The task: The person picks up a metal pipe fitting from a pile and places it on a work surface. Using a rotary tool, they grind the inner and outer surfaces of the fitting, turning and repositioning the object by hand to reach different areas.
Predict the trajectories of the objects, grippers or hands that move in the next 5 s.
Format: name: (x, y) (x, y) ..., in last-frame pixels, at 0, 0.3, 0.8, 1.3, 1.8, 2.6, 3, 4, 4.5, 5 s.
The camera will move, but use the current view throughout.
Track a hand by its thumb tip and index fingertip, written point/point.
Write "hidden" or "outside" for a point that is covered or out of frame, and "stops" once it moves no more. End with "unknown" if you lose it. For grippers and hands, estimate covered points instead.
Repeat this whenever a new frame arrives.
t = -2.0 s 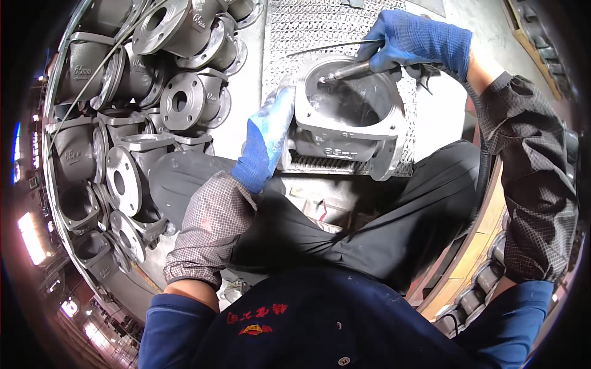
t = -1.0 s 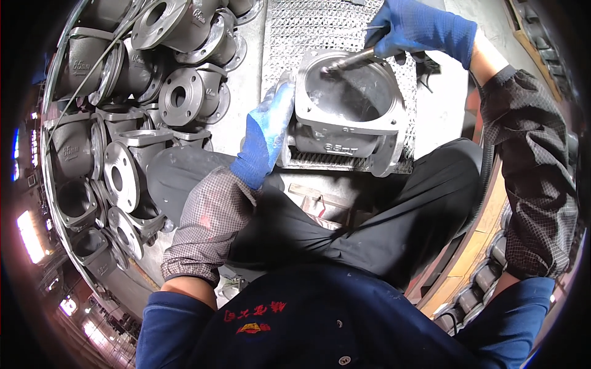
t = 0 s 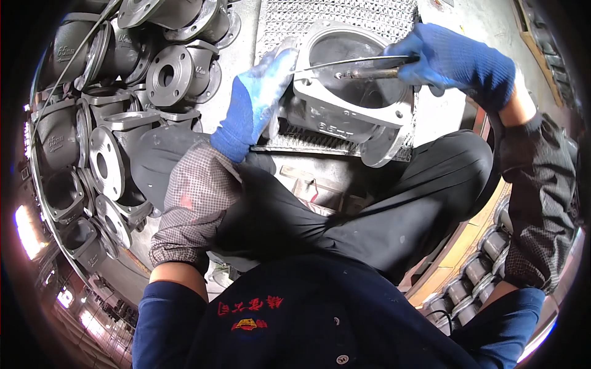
gray flanged metal pipe fitting: (345, 92) (362, 102) (380, 118) (383, 114) (379, 108) (393, 112) (395, 113) (361, 92) (355, 81) (346, 67)
rotary grinder with hose: (383, 73) (396, 97) (416, 91) (415, 97) (462, 117) (455, 108) (442, 112) (434, 112) (414, 109) (411, 101)
thin flat metal scraper blade: (374, 59) (393, 103) (392, 106) (411, 105) (501, 111) (451, 100) (436, 100) (461, 109) (443, 72) (437, 58)
left hand: (290, 69)/(294, 53) (327, 77)/(321, 49) (359, 97)/(349, 41) (354, 89)/(346, 36) (340, 76)/(364, 56) (376, 67)/(369, 36) (370, 86)/(386, 60) (309, 60)/(324, 35) (297, 46)/(307, 22) (276, 14)/(299, 14)
right hand: (406, 73)/(384, 59) (430, 102)/(403, 86) (429, 108)/(411, 92) (440, 106)/(416, 93) (493, 147)/(480, 111) (482, 127)/(469, 107) (465, 133)/(450, 117) (438, 112)/(427, 99) (417, 81)/(405, 69) (411, 68)/(401, 57)

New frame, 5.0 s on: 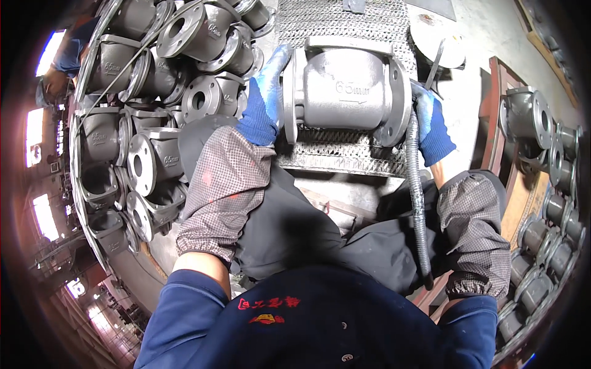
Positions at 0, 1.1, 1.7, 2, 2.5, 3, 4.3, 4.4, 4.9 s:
gray flanged metal pipe fitting: (345, 92) (324, 109) (311, 90) (315, 91) (322, 98) (316, 121) (293, 107) (290, 107) (297, 107)
rotary grinder with hose: (412, 120) (410, 117) (384, 107) (386, 114) (391, 119) (400, 122) (338, 145) (333, 146) (338, 145)
thin flat metal scraper blade: (432, 74) (416, 58) (395, 52) (398, 58) (407, 63) hidden (373, 146) stops
left hand: (281, 50)/(302, 49) (260, 66)/(267, 51) (243, 58)/(265, 53) (244, 76)/(260, 68) (259, 83)/(271, 74) (269, 91)/(272, 63) (232, 68)/(244, 71) (231, 68)/(244, 71) (233, 66)/(248, 67)
right hand: (408, 87)/(399, 79) (393, 88)/(383, 82) (372, 72)/(367, 68) (378, 72)/(374, 70) (389, 77)/(379, 75) (378, 93)/(367, 92) (338, 164)/(343, 143) stops

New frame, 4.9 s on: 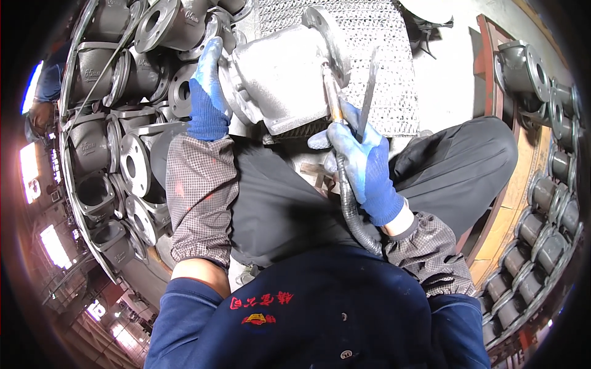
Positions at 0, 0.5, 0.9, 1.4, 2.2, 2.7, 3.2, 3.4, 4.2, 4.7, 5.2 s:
gray flanged metal pipe fitting: (284, 76) (299, 77) (305, 76) (292, 75) (287, 73) (287, 73) (276, 77) (281, 77) (290, 68) stops
rotary grinder with hose: (334, 106) (377, 117) (379, 90) (340, 109) (295, 96) (295, 90) (316, 103) (310, 108) (317, 108) (275, 112) (261, 128)
thin flat metal scraper blade: (367, 103) (419, 109) (416, 72) (391, 86) (297, 65) (298, 58) (344, 67) (346, 74) (356, 82) (300, 87) (293, 92)
left hand: (211, 44)/(228, 43) (243, 60)/(234, 29) (246, 65)/(247, 22) (214, 43)/(223, 31) (214, 37)/(226, 32) (208, 40)/(221, 35) (206, 48)/(229, 43) (205, 45)/(227, 39) (243, 88)/(245, 78) (255, 115)/(263, 132) (237, 116)/(276, 97)
right hand: (336, 127)/(338, 106) (389, 136)/(375, 132) (387, 113)/(377, 102) (353, 135)/(342, 114) (315, 96)/(300, 89) (316, 91)/(298, 82) (335, 113)/(320, 103) (328, 122)/(317, 108) (341, 121)/(323, 114) (279, 125)/(273, 118) (281, 132)/(266, 147)

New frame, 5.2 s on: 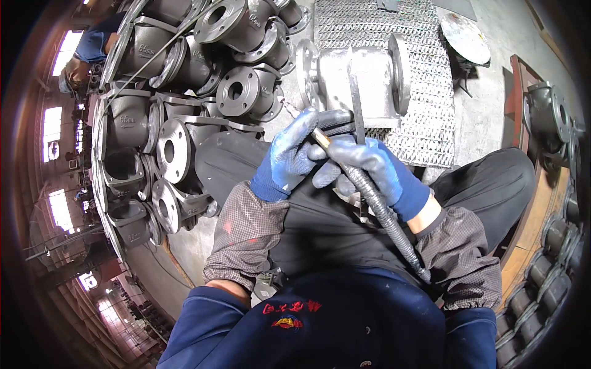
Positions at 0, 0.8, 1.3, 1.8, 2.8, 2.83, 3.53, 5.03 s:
rotary grinder with hose: (319, 137) (346, 154) (391, 205) (399, 217) (390, 178) stops
thin flat metal scraper blade: (357, 109) (369, 165) (454, 102) (365, 108) (317, 122) (317, 122) (319, 126) (423, 86)
left hand: (307, 120)/(341, 111) (341, 138)/(354, 124) (392, 203)/(399, 190) (387, 234)/(389, 233) (278, 129)/(285, 101) (278, 128)/(286, 102) (275, 124)/(273, 97) (298, 32)/(315, 39)
right hand: (343, 143)/(322, 155) (354, 181)/(355, 166) (441, 111)/(411, 125) (375, 131)/(366, 105) (324, 149)/(316, 134) (323, 149)/(316, 134) (322, 140)/(319, 127) (414, 44)/(416, 50)

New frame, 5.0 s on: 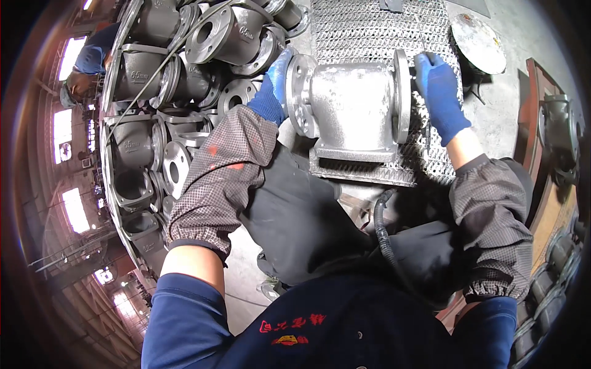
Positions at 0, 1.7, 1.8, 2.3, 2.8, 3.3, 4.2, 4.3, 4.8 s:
gray flanged metal pipe fitting: (351, 106) (381, 85) (380, 83) (383, 85) (383, 84) (384, 84) (383, 85) (383, 86) (373, 91)
thin flat metal scraper blade: (427, 101) (428, 86) (408, 83) (386, 90) (388, 83) (396, 75) (386, 67) (382, 78) (516, 91)
left hand: (289, 47)/(308, 52) (364, 85)/(331, 27) (370, 87)/(339, 30) (370, 83)/(343, 28) (370, 83)/(340, 28) (374, 84)/(342, 28) (370, 83)/(340, 25) (370, 83)/(337, 24) (333, 43)/(328, 13)
right hand: (417, 55)/(420, 59) (442, 94)/(435, 61) (413, 113)/(405, 76) (404, 124)/(392, 85) (405, 120)/(395, 80) (425, 107)/(398, 64) (408, 112)/(392, 79) (412, 118)/(394, 84) (516, 118)/(514, 93)

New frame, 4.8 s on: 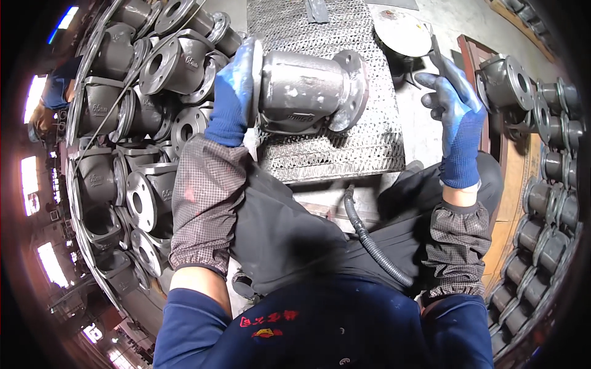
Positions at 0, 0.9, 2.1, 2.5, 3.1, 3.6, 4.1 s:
thin flat metal scraper blade: (438, 57) (415, 63) (293, 76) (289, 79) (280, 72) (283, 60) (283, 63)
left hand: (266, 56)/(261, 30) (262, 84)/(259, 53) (256, 56)/(262, 45) (258, 56)/(265, 43) (265, 61)/(263, 40) (258, 55)/(265, 46) (261, 62)/(262, 42)
right hand: (442, 80)/(436, 60) (425, 73)/(417, 61) (319, 105)/(302, 79) (314, 103)/(296, 76) (317, 90)/(289, 71) (317, 83)/(292, 62) (315, 86)/(292, 65)

